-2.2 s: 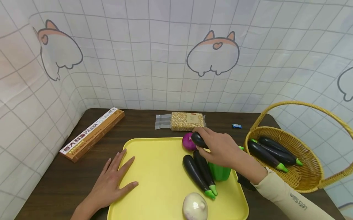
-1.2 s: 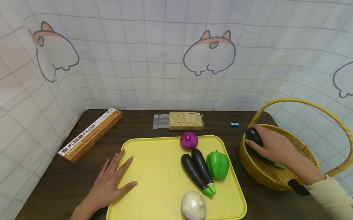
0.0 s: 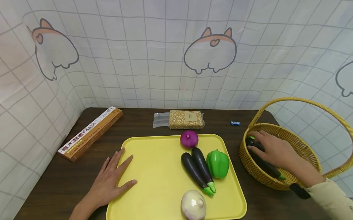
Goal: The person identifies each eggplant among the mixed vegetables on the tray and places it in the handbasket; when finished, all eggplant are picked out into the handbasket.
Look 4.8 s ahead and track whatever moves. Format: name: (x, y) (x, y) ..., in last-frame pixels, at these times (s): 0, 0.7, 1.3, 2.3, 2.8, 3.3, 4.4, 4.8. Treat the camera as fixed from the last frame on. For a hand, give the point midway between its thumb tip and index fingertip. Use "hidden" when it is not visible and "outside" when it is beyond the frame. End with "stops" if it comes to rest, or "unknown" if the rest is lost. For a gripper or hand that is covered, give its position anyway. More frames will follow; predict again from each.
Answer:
dark purple eggplant: (195, 173) (195, 173) (195, 173) (187, 177) (189, 162) (216, 144) (268, 137) (274, 138)
right hand: (244, 141) (225, 139) (192, 155) (175, 168) (179, 153) (206, 133) (253, 127) (260, 129)

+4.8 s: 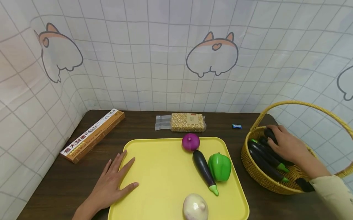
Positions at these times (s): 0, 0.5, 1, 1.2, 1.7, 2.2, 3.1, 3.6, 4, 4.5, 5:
dark purple eggplant: (205, 171) (205, 171) (205, 171) (205, 171) (205, 171) (205, 171) (192, 172) (190, 168) (193, 168) (211, 156) (244, 143)
right hand: (262, 132) (265, 133) (265, 130) (257, 133) (226, 142) (202, 155) (187, 163) (186, 160) (185, 160) (202, 149) (233, 136)

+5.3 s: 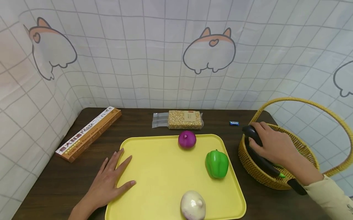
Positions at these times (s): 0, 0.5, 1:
dark purple eggplant: (258, 141) (268, 140) (265, 142)
right hand: (247, 132) (257, 132) (252, 135)

